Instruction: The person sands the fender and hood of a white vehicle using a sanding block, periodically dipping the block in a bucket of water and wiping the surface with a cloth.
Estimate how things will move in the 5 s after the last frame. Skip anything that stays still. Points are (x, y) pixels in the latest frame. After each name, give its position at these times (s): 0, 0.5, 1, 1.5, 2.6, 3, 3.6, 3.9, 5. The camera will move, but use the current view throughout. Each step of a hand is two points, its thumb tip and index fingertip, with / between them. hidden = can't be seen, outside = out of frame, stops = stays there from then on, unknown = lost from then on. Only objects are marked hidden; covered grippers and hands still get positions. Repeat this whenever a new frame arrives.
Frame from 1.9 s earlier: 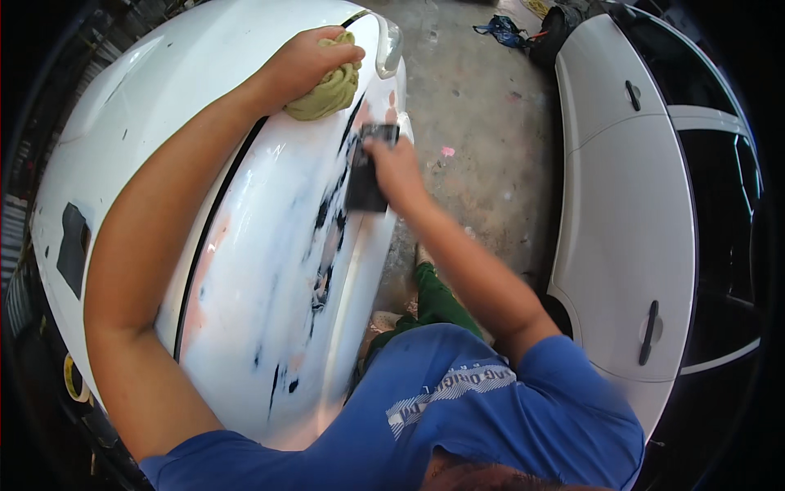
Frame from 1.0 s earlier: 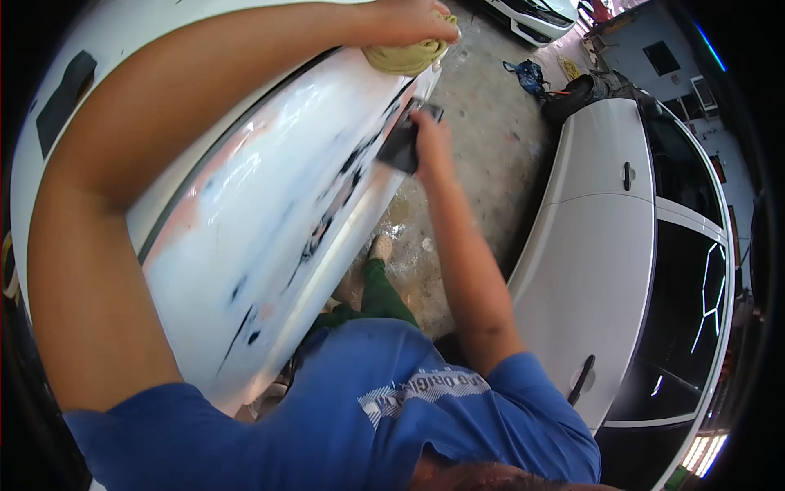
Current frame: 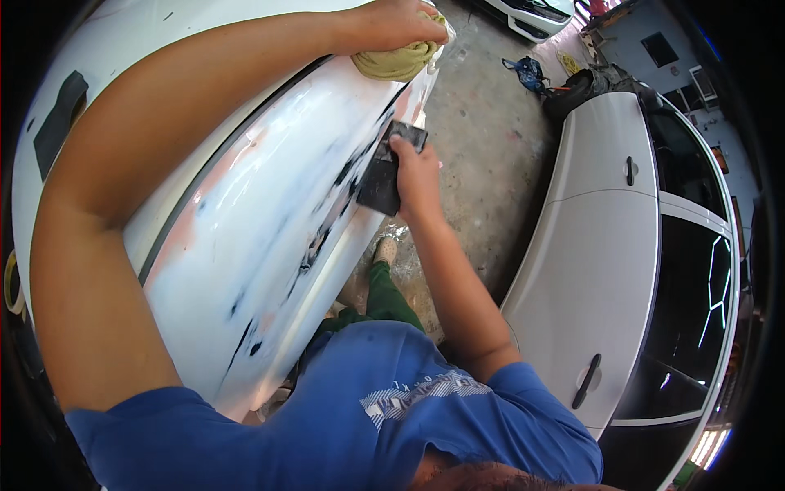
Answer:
black sanding block: (388, 168) (412, 135) (394, 155) (397, 153) (410, 143) (414, 127) (389, 148) (392, 138) (403, 127)
left hand: (432, 48)/(431, 48) (439, 50)/(429, 44) (437, 37)/(423, 39) (430, 49)/(420, 41) (438, 43)/(426, 42) (428, 43)/(422, 43) (422, 38)/(411, 43) (418, 36)/(409, 41) (441, 43)/(433, 43)
right hand: (405, 131)/(403, 134) (414, 113)/(409, 121) (406, 121)/(405, 126) (401, 123)/(402, 128) (407, 120)/(407, 128) (416, 105)/(415, 114) (398, 116)/(405, 122) (401, 109)/(402, 118) (409, 103)/(409, 110)

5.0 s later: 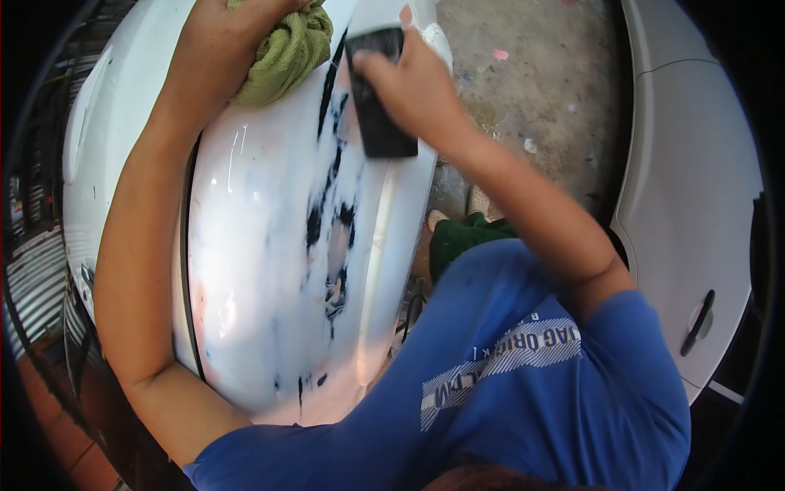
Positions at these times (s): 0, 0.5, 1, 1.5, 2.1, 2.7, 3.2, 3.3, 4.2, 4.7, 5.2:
black sanding block: (380, 96) (378, 96) (373, 129) (376, 80) (380, 84) (381, 97) (389, 79) (381, 116) (379, 103) (379, 72) (379, 104)
left hand: outside outside outside outside (307, 0)/outside (301, 1)/outside (305, 2)/(306, 1) (308, 4)/outside (287, 3)/(293, 6) (292, 6)/(291, 7) (306, 10)/(295, 8)
right hand: (363, 68)/(380, 65) (361, 65)/(377, 64) (354, 81)/(370, 71) (355, 51)/(369, 44) (363, 53)/(380, 48) (364, 65)/(380, 63) (371, 58)/(389, 57) (365, 77)/(384, 72) (363, 82)/(378, 70) (360, 48)/(375, 46) (358, 66)/(373, 60)

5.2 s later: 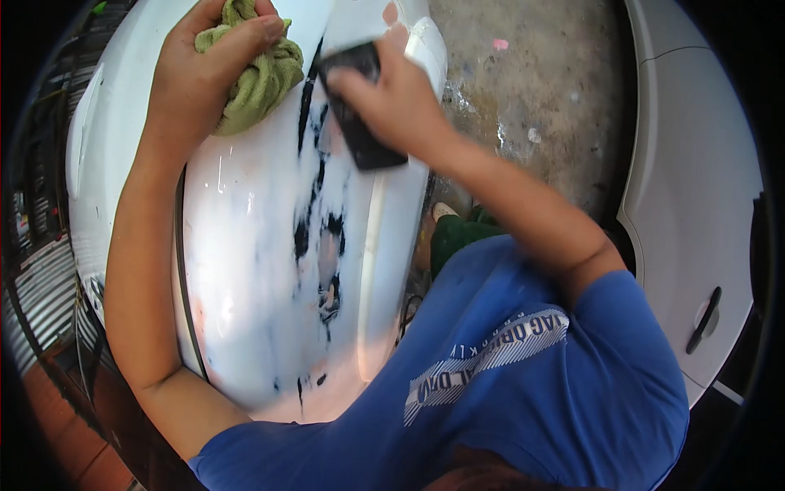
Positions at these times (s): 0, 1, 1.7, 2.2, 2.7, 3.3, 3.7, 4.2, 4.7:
black sanding block: (362, 108) (359, 86) (542, 110) (631, 56) outside outside outside outside (401, 41)
green cloth: (258, 74) (256, 74) (269, 67) (603, 48) (579, 2) outside outside outside outside
left hand: (272, 25)/(262, 24) (273, 20)/(263, 21) (283, 26)/(302, 14) (610, 41)/(608, 41) outside outside outside outside (378, 39)/(375, 76)
right hand: (336, 72)/(355, 63) (336, 58)/(359, 46) (546, 79)/(532, 77) (643, 41)/(621, 31) outside outside outside outside outside

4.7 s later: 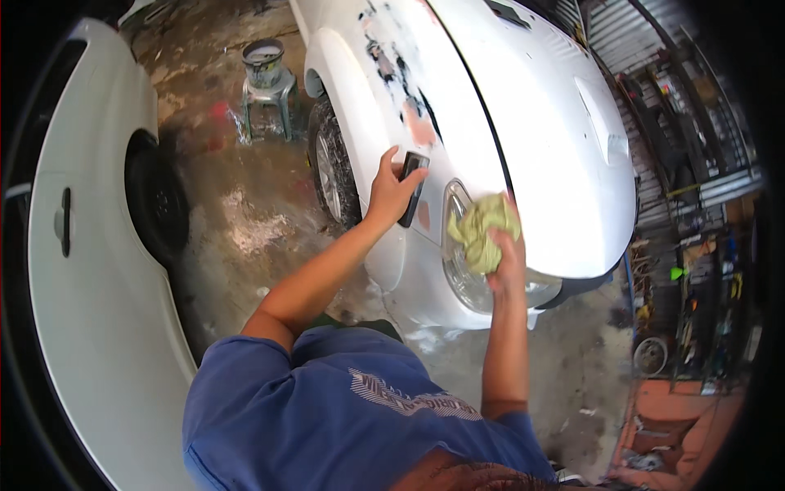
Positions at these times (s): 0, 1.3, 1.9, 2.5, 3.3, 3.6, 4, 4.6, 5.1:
black sanding block: (412, 188) (418, 149) (418, 141) (416, 137) (422, 155) (416, 148) (429, 159) (409, 134) (402, 141)
green cloth: (485, 231) (449, 76) stops
left hand: (424, 171)/(413, 162) (421, 125)/(398, 123) (419, 116)/(404, 113) (423, 118)/(409, 114) (430, 152)/(415, 136) (422, 148)/(407, 136) (432, 159)/(418, 143) (412, 119)/(398, 109) (413, 122)/(396, 114)
right hand: (492, 231)/(494, 203) (449, 60)/(444, 58) (450, 58)/(442, 58) (454, 61)/(444, 61) (443, 64)/(437, 63) (442, 66)/(436, 63) (454, 62)/(446, 60) (445, 63)/(438, 60) (447, 65)/(438, 58)

